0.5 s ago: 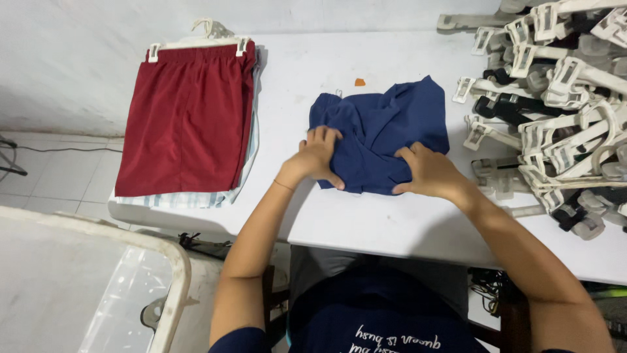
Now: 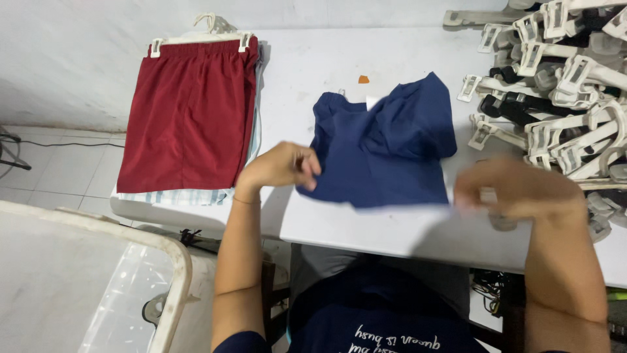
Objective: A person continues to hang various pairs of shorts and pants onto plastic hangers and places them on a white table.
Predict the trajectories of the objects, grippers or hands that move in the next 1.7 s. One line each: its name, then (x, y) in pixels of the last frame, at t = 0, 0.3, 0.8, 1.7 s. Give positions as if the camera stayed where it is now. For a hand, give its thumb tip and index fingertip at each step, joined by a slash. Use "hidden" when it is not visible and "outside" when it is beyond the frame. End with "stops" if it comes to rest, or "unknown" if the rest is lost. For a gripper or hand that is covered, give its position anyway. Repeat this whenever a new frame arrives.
navy blue shorts: (380, 149) (378, 174) (379, 173) (382, 182)
left hand: (316, 192)/(319, 178) (322, 172)/(300, 181) (374, 139)/(366, 121) (374, 134)/(374, 124)
right hand: (465, 201)/(453, 202) (422, 186)/(422, 167) (418, 115)/(429, 103) (462, 128)/(466, 126)

